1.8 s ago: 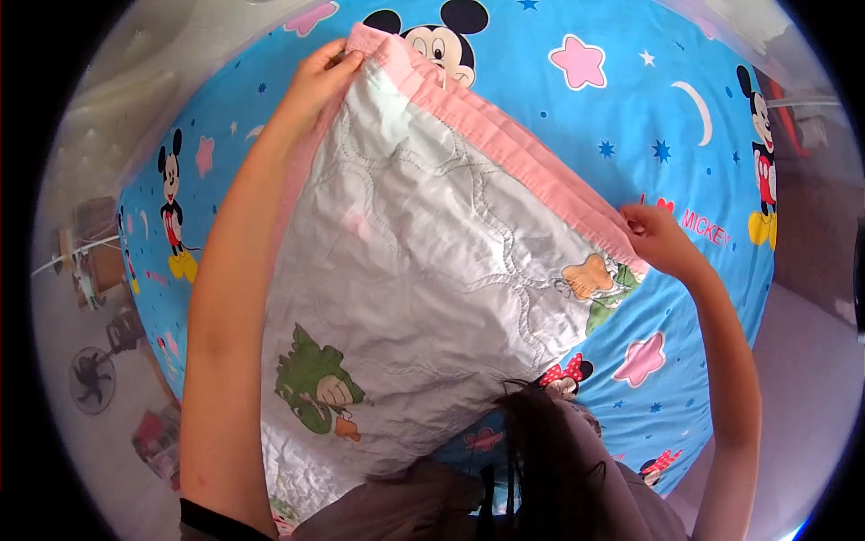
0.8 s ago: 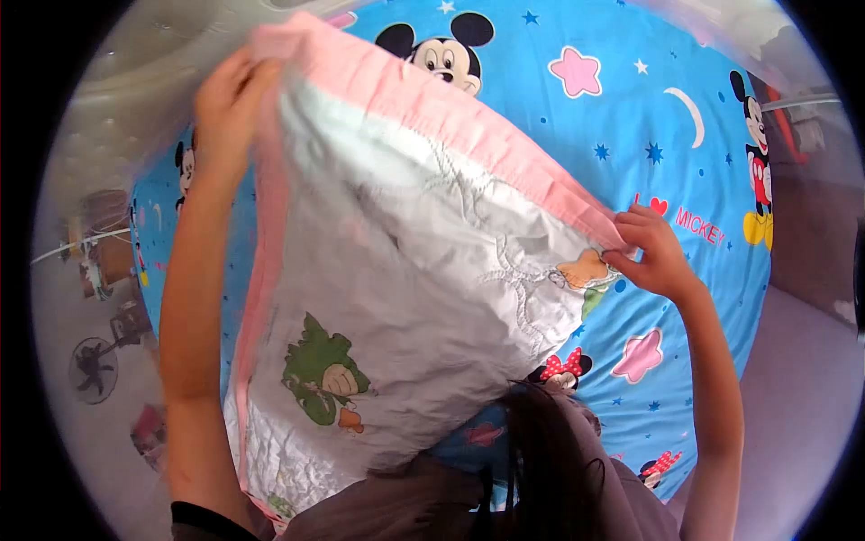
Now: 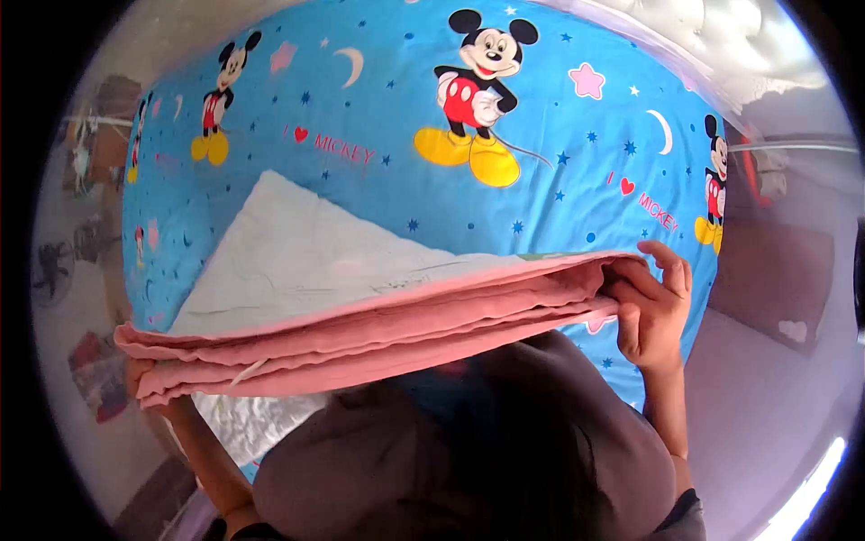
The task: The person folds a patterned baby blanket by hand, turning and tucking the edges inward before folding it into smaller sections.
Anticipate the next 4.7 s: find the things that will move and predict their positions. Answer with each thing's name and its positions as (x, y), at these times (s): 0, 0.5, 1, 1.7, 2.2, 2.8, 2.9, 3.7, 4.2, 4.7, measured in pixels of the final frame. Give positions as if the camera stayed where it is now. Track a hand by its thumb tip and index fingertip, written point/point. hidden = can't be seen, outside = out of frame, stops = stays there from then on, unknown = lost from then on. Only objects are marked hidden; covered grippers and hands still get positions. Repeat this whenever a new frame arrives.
white dinosaur baby blanket with pink trim: (331, 277) (302, 323) (297, 340) (262, 362) (236, 395) (234, 400) (235, 399) (250, 385) (265, 386) (297, 387)
left hand: (152, 375)/(131, 342) (184, 425)/(185, 408) (185, 443)/(176, 428) (182, 456)/(175, 442) (233, 520)/(228, 509) (244, 523)/(237, 520) (241, 523)/(233, 520) (229, 515)/(213, 511) (230, 527)/(221, 527) (226, 527)/(210, 504)
right hand: (603, 300)/(611, 289) (567, 291)/(572, 279) (543, 305)/(542, 297) (435, 308)/(407, 276) (321, 375)/(282, 361) (306, 376)/(306, 374) (308, 376)/(310, 369) (352, 389)/(334, 372) (418, 444)/(403, 423) (479, 407)/(451, 397)

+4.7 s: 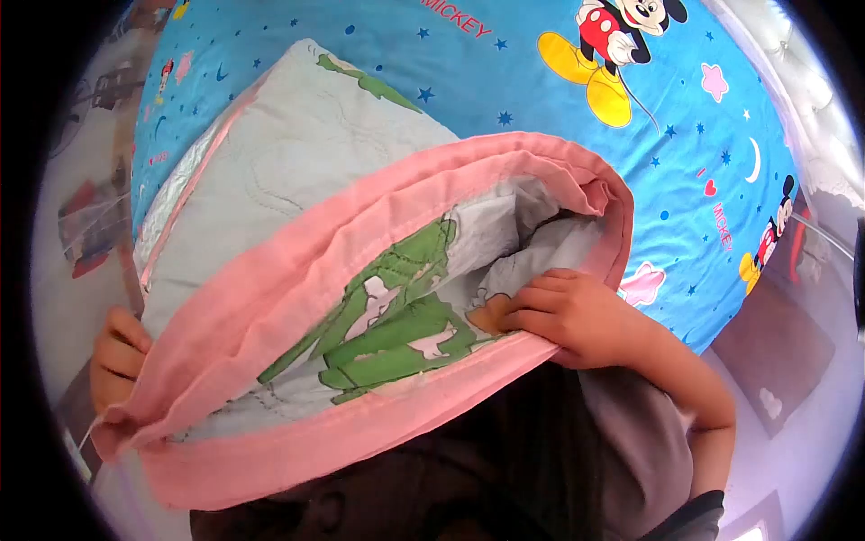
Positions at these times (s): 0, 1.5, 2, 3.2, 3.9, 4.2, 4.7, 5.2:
white dinosaur baby blanket with pink trim: (331, 250) (353, 212) (389, 186) (544, 249) (543, 254) (539, 255) (611, 224) (588, 210)
left hand: (171, 448)/(153, 408) (137, 355)/(137, 343) (177, 336)/(159, 324) (496, 419)/(500, 417) (497, 403)/(496, 405) (490, 397)/(507, 401) (476, 273)/(485, 233) (405, 203)/(383, 196)
right hand: (539, 343)/(516, 322) (632, 310)/(632, 297) (627, 300)/(626, 287) (607, 329)/(618, 304) (617, 345)/(627, 341) (603, 323)/(615, 305) (648, 271)/(673, 259) (636, 281)/(654, 272)

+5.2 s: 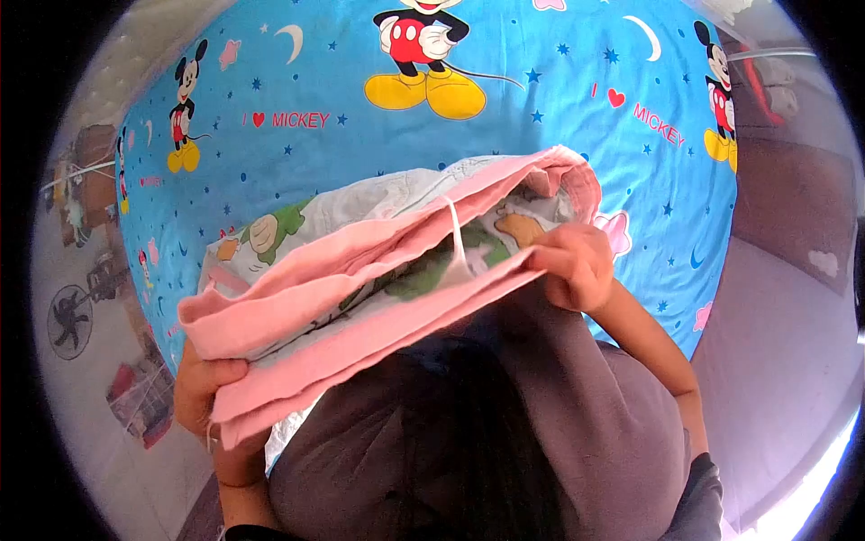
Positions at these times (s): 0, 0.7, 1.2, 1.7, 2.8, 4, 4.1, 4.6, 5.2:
white dinosaur baby blanket with pink trim: (372, 257) (337, 274) (282, 220) (414, 129) (459, 79) (458, 78) (456, 80) (447, 87) (443, 98)
left hand: (237, 339)/(228, 340) (112, 356)/(108, 343) (84, 142)/(83, 123) outside (498, 28)/(494, 29) (482, 25)/(490, 21) (479, 33)/(486, 27) (492, 16)/(488, 12) (485, 13)/(484, 7)
right hand: (524, 264)/(531, 247) (611, 237)/(602, 223) (662, 270)/(653, 272) (624, 123)/(620, 111) (572, 74)/(573, 80) (558, 79)/(555, 81) (551, 76)/(548, 78) (562, 84)/(569, 83) (568, 76)/(569, 71)

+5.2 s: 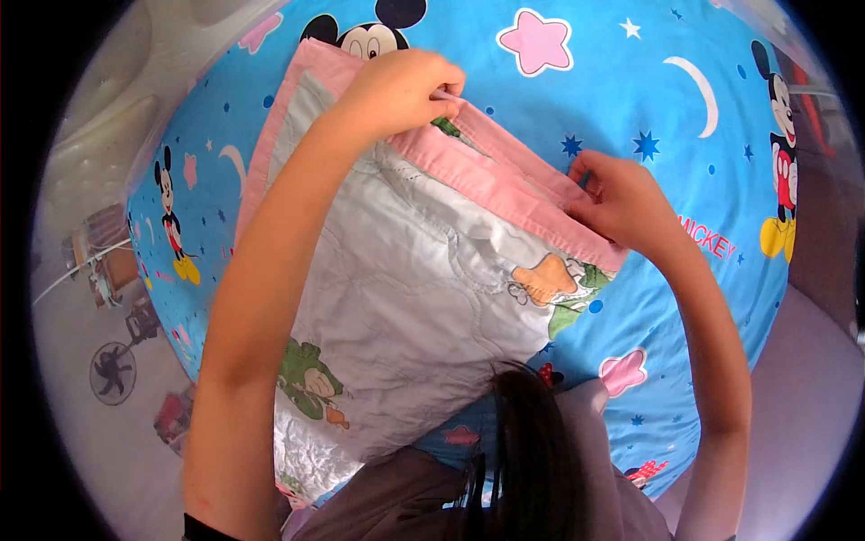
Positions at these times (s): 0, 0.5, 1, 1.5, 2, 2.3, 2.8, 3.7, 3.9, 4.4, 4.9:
white dinosaur baby blanket with pink trim: (399, 284) (378, 286) (371, 273) (359, 278) (358, 277) (362, 278) (375, 286) (371, 289) (374, 284) (376, 274) (384, 278)
left hand: (445, 101)/(441, 90) (297, 60)/(318, 34) (299, 62)/(297, 54) (287, 51)/(289, 46) (282, 46)/(283, 40) (298, 50)/(302, 47) (304, 51)/(306, 49) (581, 256)/(611, 247) (574, 263)/(596, 253) (590, 262)/(601, 251) (612, 239)/(597, 224)
right hand: (578, 203)/(581, 186) (587, 206)/(594, 195) (597, 192)/(599, 183) (565, 214)/(561, 209) (571, 240)/(571, 204) (597, 224)/(603, 213) (625, 271)/(629, 256) (638, 249)/(632, 245) (651, 257)/(643, 247) (648, 261)/(645, 255) (654, 255)/(654, 247)

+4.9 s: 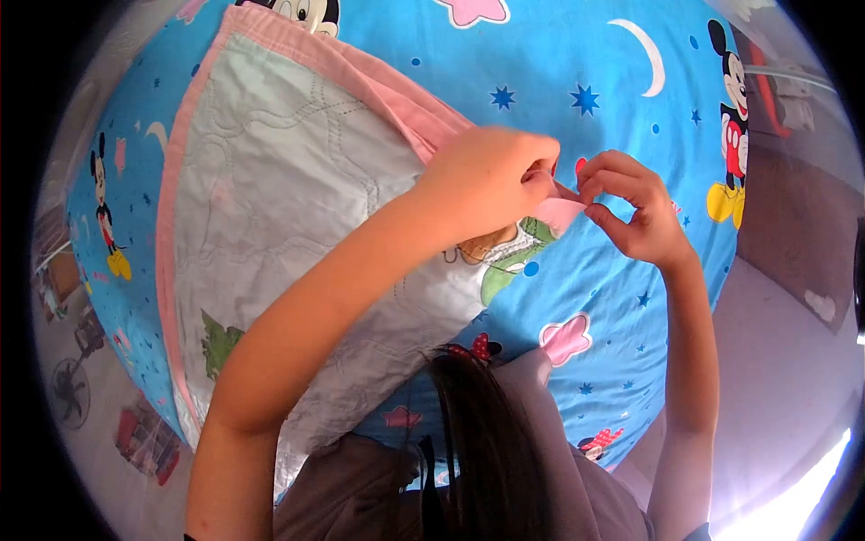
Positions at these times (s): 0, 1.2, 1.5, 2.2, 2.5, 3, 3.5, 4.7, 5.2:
white dinosaur baby blanket with pink trim: (297, 243) (305, 268) (304, 270) (308, 265) (309, 269) (297, 238) (297, 240) (363, 286) (296, 228)
left hand: (547, 190)/(530, 175) (550, 220)/(552, 223) (546, 216)/(550, 214) (558, 200)/(547, 193) (532, 219)/(527, 193) (547, 211)/(572, 213) (546, 191)/(584, 183) (507, 169)/(485, 154) (554, 199)/(562, 188)
right hand: (594, 209)/(594, 199) (538, 175)/(541, 174) (521, 164)/(543, 166) (534, 181)/(532, 173) (541, 177)/(542, 167) (588, 205)/(560, 175) (569, 227)/(550, 165) (583, 246)/(571, 234) (587, 234)/(584, 224)

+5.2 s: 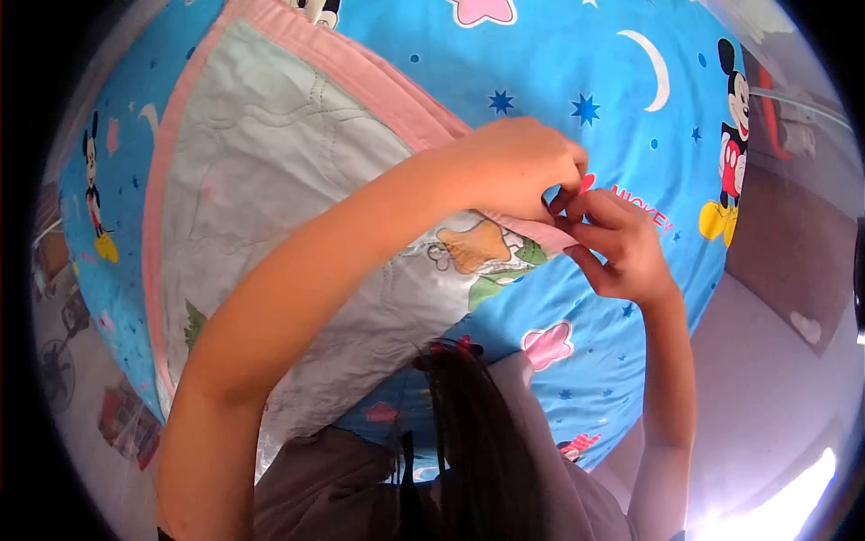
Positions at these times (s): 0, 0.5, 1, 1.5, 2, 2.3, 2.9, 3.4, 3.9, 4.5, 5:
white dinosaur baby blanket with pink trim: (284, 216) (284, 216) (286, 215) (315, 258) (322, 250) (328, 270) (246, 356) (246, 356) (246, 356) (251, 364) (251, 376)
left hand: (546, 210)/(554, 198) (555, 209)/(550, 196) (559, 194)/(560, 188) (323, 84)/(334, 63) (258, 70)/(263, 25) (201, 140)/(196, 107) (283, 486)/(279, 479) (427, 537)/(430, 538) (314, 517)/(317, 517) (189, 410)/(180, 405) (182, 417)/(180, 418)
right hand: (576, 246)/(574, 237) (572, 246)/(576, 235) (576, 246)/(564, 229) (547, 233)/(544, 228) (541, 193)/(563, 215) (548, 189)/(559, 199) (341, 238)/(307, 191) (257, 384)/(227, 381) (223, 359)/(213, 349) (166, 341)/(158, 333) (162, 352)/(159, 345)

